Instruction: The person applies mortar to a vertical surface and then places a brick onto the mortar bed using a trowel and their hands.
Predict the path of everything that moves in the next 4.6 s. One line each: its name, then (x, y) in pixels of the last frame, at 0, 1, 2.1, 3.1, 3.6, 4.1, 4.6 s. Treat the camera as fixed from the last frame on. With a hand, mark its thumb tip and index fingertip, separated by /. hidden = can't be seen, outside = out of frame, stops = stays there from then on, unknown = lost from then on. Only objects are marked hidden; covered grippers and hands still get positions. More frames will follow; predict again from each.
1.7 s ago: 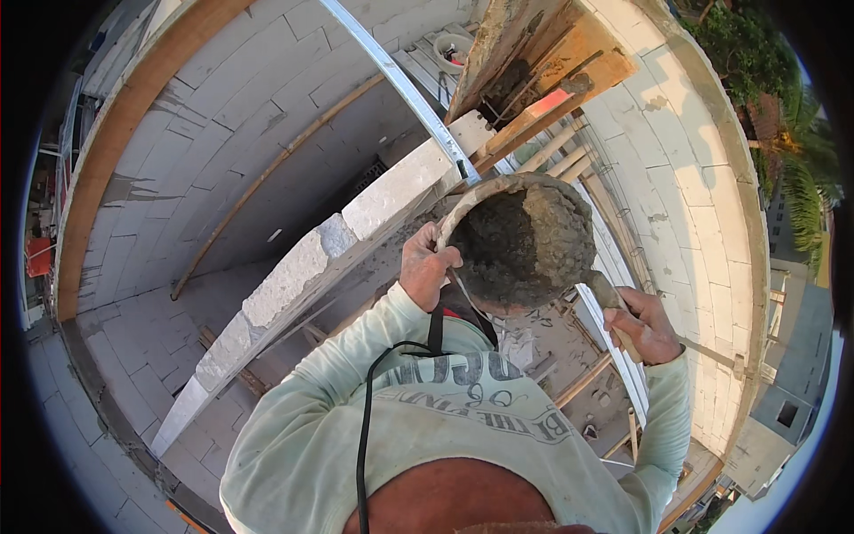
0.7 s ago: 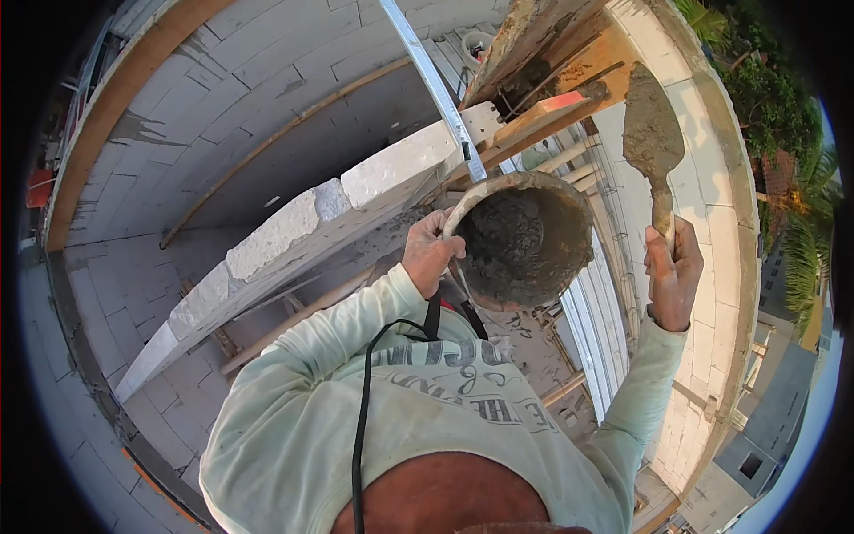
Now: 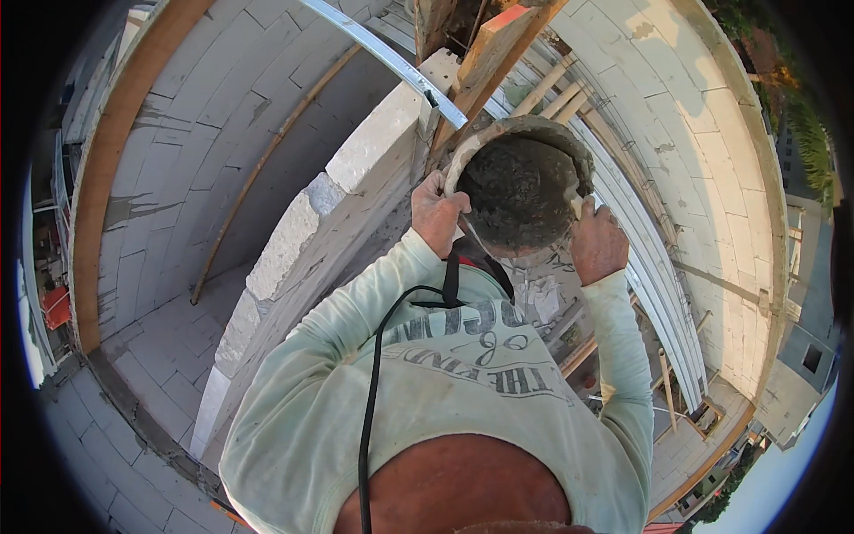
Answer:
mortar-stained pink bucket: (519, 186) (536, 164) (530, 157) (530, 161) (538, 170) (543, 182) (549, 179)
wooden-handled trowel: (571, 191) (585, 197) (548, 190) (648, 53) (566, 170) (557, 177) (530, 204)
left hand: (466, 199)/(460, 188) (482, 187)/(481, 177) (473, 172)/(466, 158) (478, 173)/(470, 163) (483, 179)/(483, 165) (479, 176)/(483, 162) (486, 178)/(494, 162)
right hand: (578, 225)/(589, 203) (595, 214)/(605, 202) (569, 228)/(572, 237) (656, 110)/(670, 102) (569, 204)/(583, 190) (555, 218)/(570, 207) (547, 237)/(558, 230)

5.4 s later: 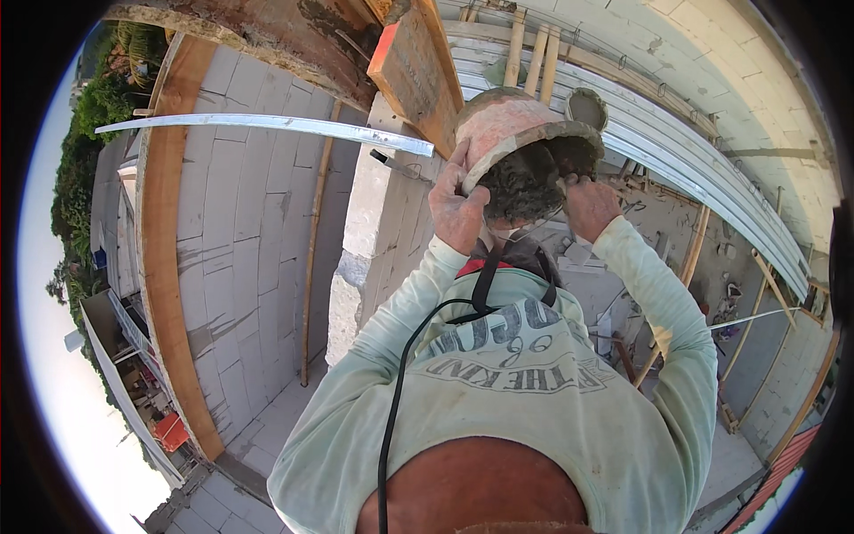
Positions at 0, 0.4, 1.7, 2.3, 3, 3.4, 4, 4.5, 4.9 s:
mortar-stained pink bucket: (527, 158) (530, 159) (511, 146) (509, 149) (513, 137) (512, 137) (512, 132) (512, 136) (502, 146)
wooden-handled trowel: (559, 183) (527, 197) outside (569, 137) (545, 157) (539, 153) (549, 169) (534, 163) (555, 74)
left hand: (481, 189)/(476, 185) (479, 197)/(473, 189) (471, 185)/(462, 162) (479, 188)/(471, 174) (467, 182)/(461, 155) (464, 180)/(460, 152) (476, 189)/(469, 183) (465, 177)/(455, 164) (467, 180)/(455, 176)
right hand: (579, 199)/(579, 176) (545, 222)/(553, 216) (505, 7)/outside (585, 162)/(588, 138) (581, 177)/(576, 150) (579, 177)/(572, 149) (563, 181)/(569, 173) (568, 191)/(578, 193) (611, 118)/(611, 112)

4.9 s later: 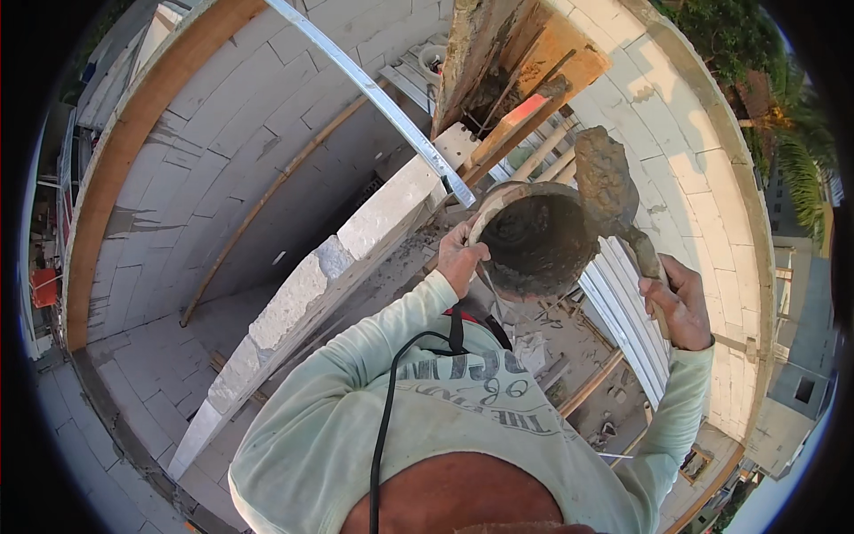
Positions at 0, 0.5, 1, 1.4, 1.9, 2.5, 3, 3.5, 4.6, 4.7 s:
mortar-stained pink bucket: (532, 239) (528, 244) (533, 241) (531, 246) (541, 246) (548, 246) (552, 250) (564, 251) (537, 248) (536, 250)
wooden-handled trowel: (626, 227) (635, 83) (596, 261) (558, 239) (552, 259) (569, 247) (573, 258) (538, 273) (627, 91) (634, 98)
left hand: (487, 248)/(480, 238) (478, 255)/(478, 223) (483, 251)/(485, 232) (496, 258)/(490, 223) (495, 256)/(494, 221) (497, 252)/(497, 215) (507, 256)/(510, 223) (506, 262)/(500, 256) (491, 260)/(492, 235) (491, 259)/(492, 234)
right hand: (645, 280)/(641, 273) (640, 147)/(655, 131) (610, 301)/(619, 285) (565, 268)/(577, 254) (562, 286)/(573, 273) (571, 280)/(582, 269) (576, 279)/(584, 272) (543, 293)/(549, 284) (615, 154)/(637, 137) (623, 155)/(646, 139)

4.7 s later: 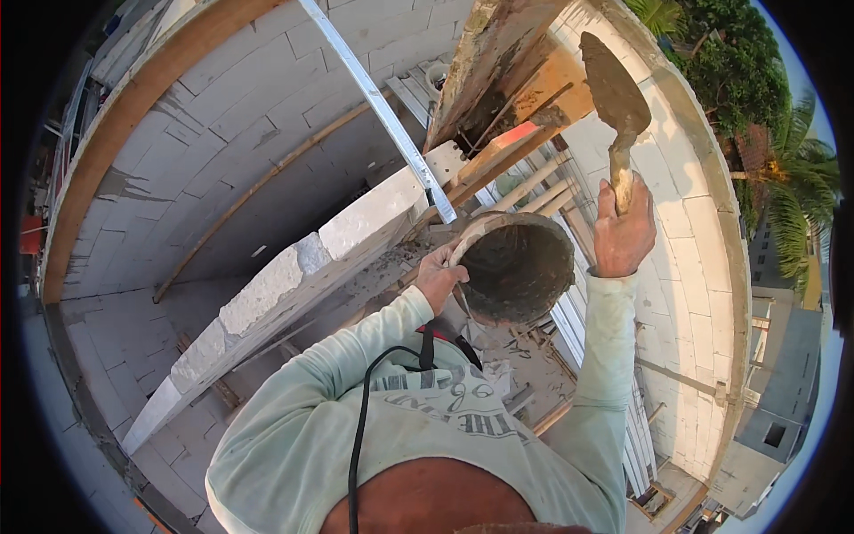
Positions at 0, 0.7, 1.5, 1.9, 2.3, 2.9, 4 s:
mortar-stained pink bucket: (511, 268) (516, 263) (528, 268) (506, 269) (500, 272) (490, 270) (477, 273)
wooden-handled trowel: (624, 129) (553, 304) (503, 310) (596, 288) (574, 124) (553, 84) (540, 100)
left hand: (465, 273)/(469, 249) (471, 273)/(474, 255) (467, 271)/(469, 260) (459, 268)/(455, 260) (456, 276)/(447, 268) (452, 273)/(447, 267) (440, 284)/(441, 249)
right hand: (606, 183)/(631, 170) (553, 321)/(562, 319) (508, 331)/(503, 337) (591, 342)/(586, 328) (564, 174)/(589, 160) (582, 94)/(583, 81) (555, 94)/(560, 92)

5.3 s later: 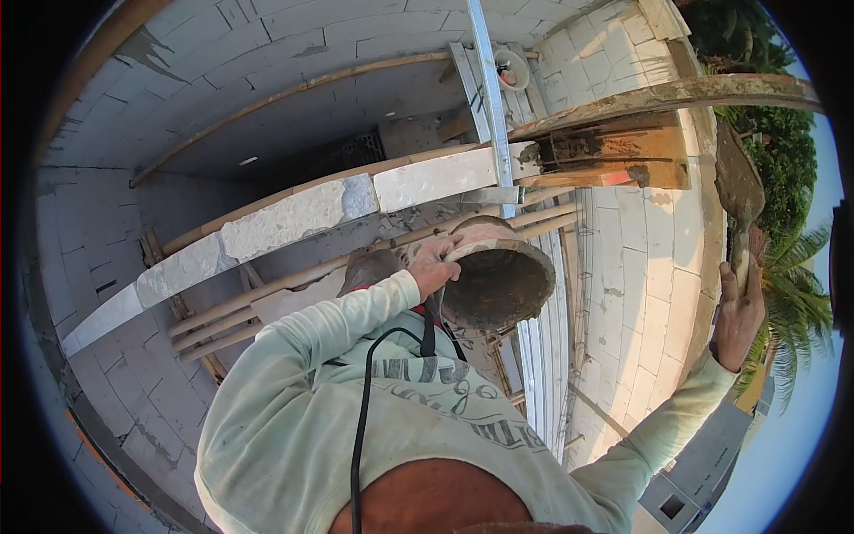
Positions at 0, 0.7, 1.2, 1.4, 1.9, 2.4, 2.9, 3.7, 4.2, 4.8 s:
mortar-stained pink bucket: (494, 275) (479, 276) (472, 263) (476, 266) (472, 274) (480, 292) (468, 310) (423, 280) (412, 271) (370, 284)
wooden-handled trowel: (741, 214) (557, 143) (560, 148) (560, 151) (594, 153) (620, 293) (535, 361) (488, 351) (462, 293) (459, 278)
left hand: (456, 270)/(464, 237) (447, 272)/(438, 263) (439, 262)/(446, 229) (440, 264)/(447, 232) (435, 273)/(427, 264) (446, 276)/(442, 269) (439, 287)/(442, 280) (390, 257)/(389, 248) (377, 252)/(380, 226) (334, 263)/(338, 246)
right hand: (728, 264)/(748, 246) (580, 146)/(581, 145) (583, 147)/(587, 145) (582, 154)/(586, 151) (626, 174)/(623, 154) (609, 341)/(610, 328) (522, 367)/(515, 369) (509, 345)/(504, 341) (495, 298)/(491, 286) (473, 284)/(471, 275)

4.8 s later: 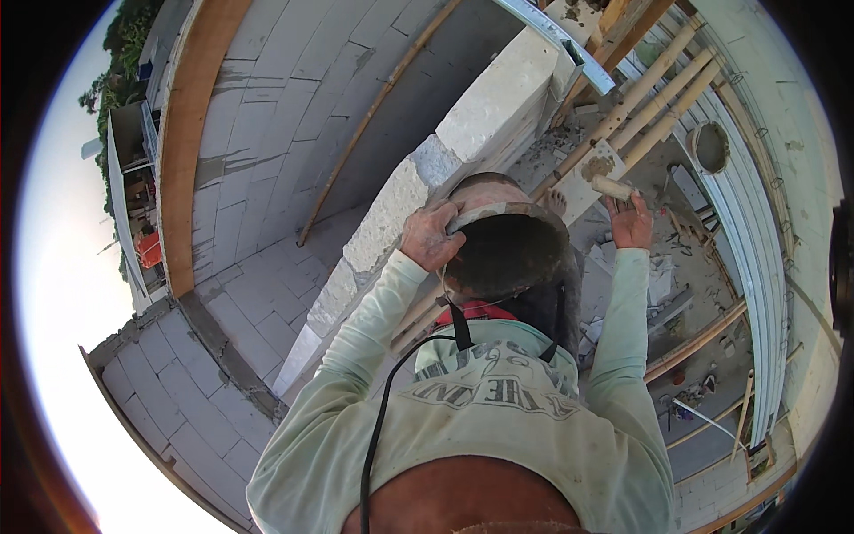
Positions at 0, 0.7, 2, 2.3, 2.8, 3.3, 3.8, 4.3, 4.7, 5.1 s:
mortar-stained pink bucket: (504, 240) (456, 258) (453, 261) (451, 261) (450, 263) (449, 263) (446, 265) (458, 265) (494, 246) (549, 226)
wooden-handled trowel: (619, 191) (594, 193) (562, 189) (566, 187) (556, 187) (594, 206) (558, 185) (595, 213) (635, 289) (640, 301)
left hand: (456, 234)/(453, 216) (414, 271)/(416, 260) (414, 263)/(419, 254) (416, 263)/(418, 255) (414, 266)/(420, 255) (414, 265)/(421, 252) (414, 264)/(419, 254) (426, 265)/(435, 251) (480, 263)/(481, 250) (547, 254)/(563, 234)
right hand: (635, 193)/(631, 182) (571, 172)/(572, 166) (538, 166)/(538, 159) (554, 167)/(554, 162) (533, 161)/(535, 156) (569, 173)/(569, 166) (531, 159)/(535, 154) (599, 202)/(598, 198) (639, 281)/(641, 282) (648, 288)/(645, 289)

